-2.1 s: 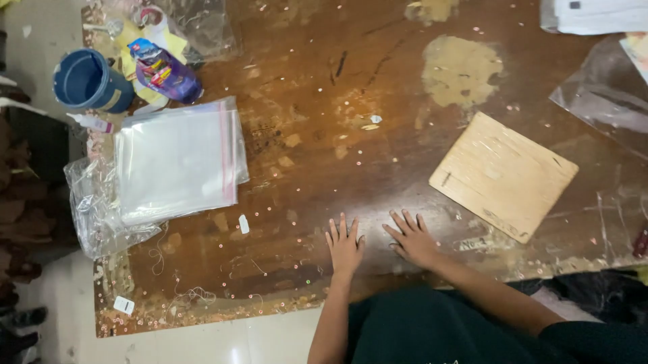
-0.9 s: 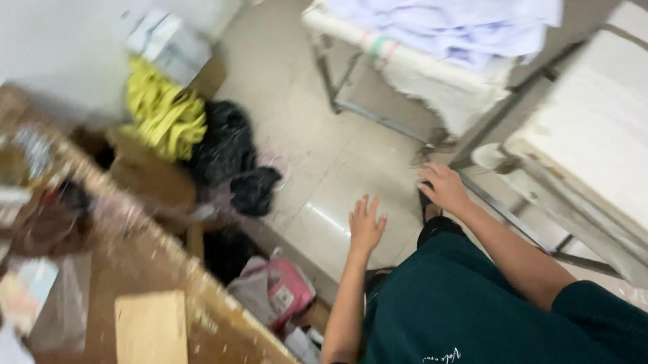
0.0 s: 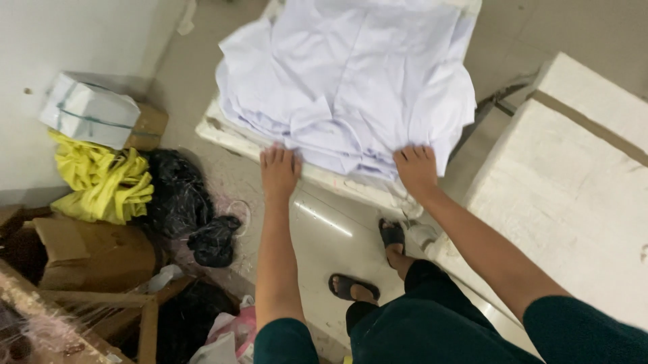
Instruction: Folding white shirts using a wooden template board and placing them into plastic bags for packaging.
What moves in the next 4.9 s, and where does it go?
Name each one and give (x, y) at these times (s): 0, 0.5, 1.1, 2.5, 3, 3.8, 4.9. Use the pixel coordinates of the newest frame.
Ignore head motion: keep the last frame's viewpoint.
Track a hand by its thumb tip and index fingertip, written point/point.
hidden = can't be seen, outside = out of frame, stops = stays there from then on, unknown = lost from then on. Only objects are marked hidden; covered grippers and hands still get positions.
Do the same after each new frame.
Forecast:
white collared shirt: (349, 81) (340, 113) (271, 153) outside outside outside outside
left hand: (298, 158)/(291, 154) (263, 168)/(267, 158) (108, 251)/(123, 251) outside outside outside outside
right hand: (399, 155)/(401, 159) (394, 192)/(396, 192) (348, 199)/(349, 192) outside outside outside unknown

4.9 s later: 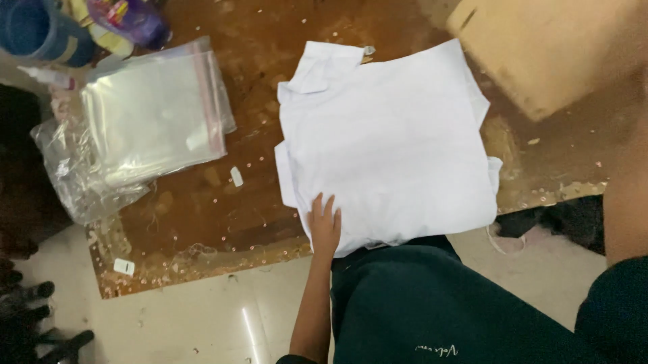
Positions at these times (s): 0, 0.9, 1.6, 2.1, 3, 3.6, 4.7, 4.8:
white collared shirt: (387, 150) (394, 156) (400, 162) (398, 162) (395, 162) (394, 162) (406, 180) (404, 180)
left hand: (337, 213)/(331, 198) (287, 217)/(276, 208) (295, 214)/(282, 209) (295, 213)/(282, 210) (294, 216)/(281, 212) (290, 218)/(281, 218) (360, 270)/(346, 261) (354, 272)/(349, 267)

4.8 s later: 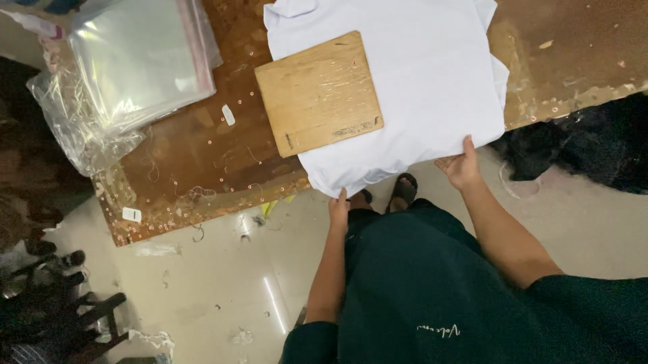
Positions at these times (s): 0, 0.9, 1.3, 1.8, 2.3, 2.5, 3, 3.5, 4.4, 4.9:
white collared shirt: (395, 83) (390, 51) (385, 45) (385, 37) (388, 33) (384, 33) (382, 24) (381, 21) (377, 27) (383, 61)
left hand: (345, 185)/(342, 186) (334, 130)/(335, 124) (342, 141)/(340, 126) (346, 120)/(344, 110) (316, 116)/(313, 110) (315, 116)/(312, 113) (318, 110)/(306, 108) (316, 100)/(304, 95) (281, 5)/(266, 11) (287, 86)/(288, 81)
right hand: (472, 133)/(454, 140) (409, 124)/(415, 111) (486, 92)/(499, 79) (471, 55)/(472, 47) (366, 66)/(366, 55) (379, 77)/(373, 72) (381, 77)/(387, 62) (376, 75)/(375, 60) outside (470, 37)/(467, 30)

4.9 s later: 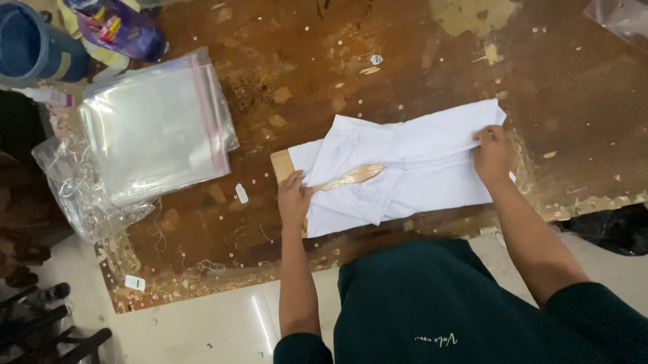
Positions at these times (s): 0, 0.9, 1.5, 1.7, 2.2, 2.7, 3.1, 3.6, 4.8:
wooden template board: (329, 184) (329, 184) (329, 184) (329, 184) (329, 184) (329, 184) (329, 184) (329, 184) (399, 208)
white collared shirt: (400, 167) (401, 165) (401, 162) (400, 164) (391, 170) (377, 169) (354, 179) (349, 176) (355, 163)
left hand: (307, 185)/(307, 179) (323, 194)/(319, 190) (366, 229)/(369, 204) (381, 230)/(377, 204) (490, 202)/(491, 174) (434, 215)/(428, 198) (319, 238)/(323, 235) (302, 243)/(302, 246) (355, 239)/(344, 232)
right hand: (482, 147)/(479, 143) (394, 163)/(388, 155) (411, 198)/(397, 178) (428, 190)/(415, 170) (486, 113)/(493, 90) (424, 109)/(415, 100) (304, 158)/(306, 158) (303, 158)/(299, 145) (408, 159)/(410, 148)

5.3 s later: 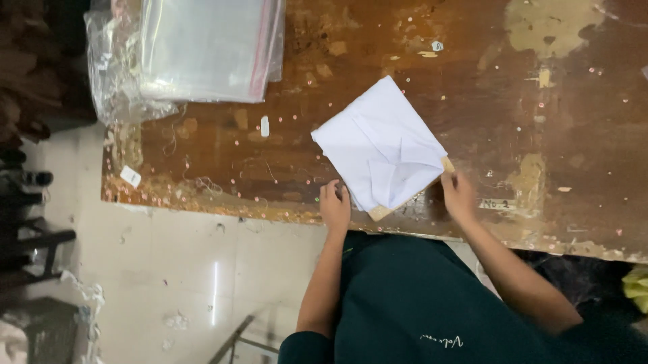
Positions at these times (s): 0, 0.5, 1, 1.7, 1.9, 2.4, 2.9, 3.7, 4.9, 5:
wooden template board: (407, 192) (417, 193) (456, 227) (553, 116) stops
white collared shirt: (382, 144) (388, 146) (392, 155) (385, 151) (379, 154) (399, 149) (413, 156) (426, 165) (444, 199) (444, 192)
clear plastic bag: hidden hidden hidden hidden hidden hidden hidden (263, 64) (398, 128) (409, 132)
left hand: (342, 185)/(336, 180) (329, 129)/(326, 125) (235, 139)/(229, 137) (355, 179)/(334, 180) (381, 181)/(352, 185) (389, 169)/(379, 155) (307, 93)/(307, 91) (303, 97)/(300, 99) (421, 181)/(436, 180) (435, 194)/(451, 188)
right hand: (442, 174)/(444, 174) (413, 192)/(412, 199) (482, 257)/(478, 257) (468, 136)/(480, 129) (404, 135)/(416, 111) (399, 150)/(397, 144) (399, 137)/(413, 139) (417, 152)/(424, 160) (445, 213)/(448, 204) (440, 207)/(444, 196)

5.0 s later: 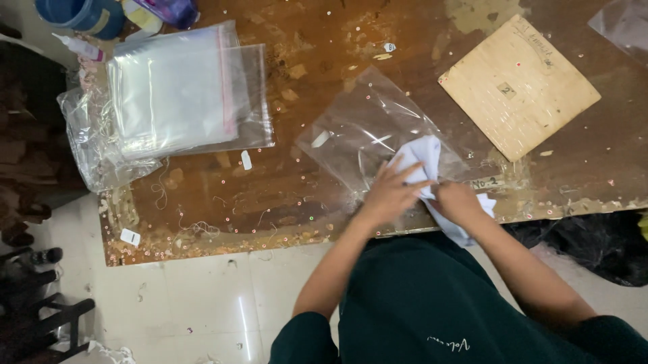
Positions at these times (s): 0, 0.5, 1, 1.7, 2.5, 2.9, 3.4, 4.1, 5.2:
white collared shirt: (435, 185) (379, 152) (364, 156) (375, 160) (380, 126) (378, 143) (387, 144) (386, 126) (382, 134)
clear plastic bag: (380, 140) (372, 144) (362, 156) (372, 158) (381, 124) (379, 145) (388, 146) (386, 138) (381, 148)
left hand: (418, 193)/(432, 184) (432, 206)/(438, 194) (417, 221)/(417, 194) (358, 204)/(339, 193) (406, 167)/(397, 143) (376, 218)/(348, 192) (377, 214)/(371, 210) (359, 204)/(360, 201) (327, 198)/(329, 189)
right hand: (431, 203)/(432, 191) (385, 177)/(387, 166) (367, 172)/(379, 145) (378, 200)/(380, 175) (387, 178)/(374, 179) (418, 187)/(424, 177) (406, 214)/(414, 198) (382, 210)/(377, 199) (633, 184)/(647, 183)

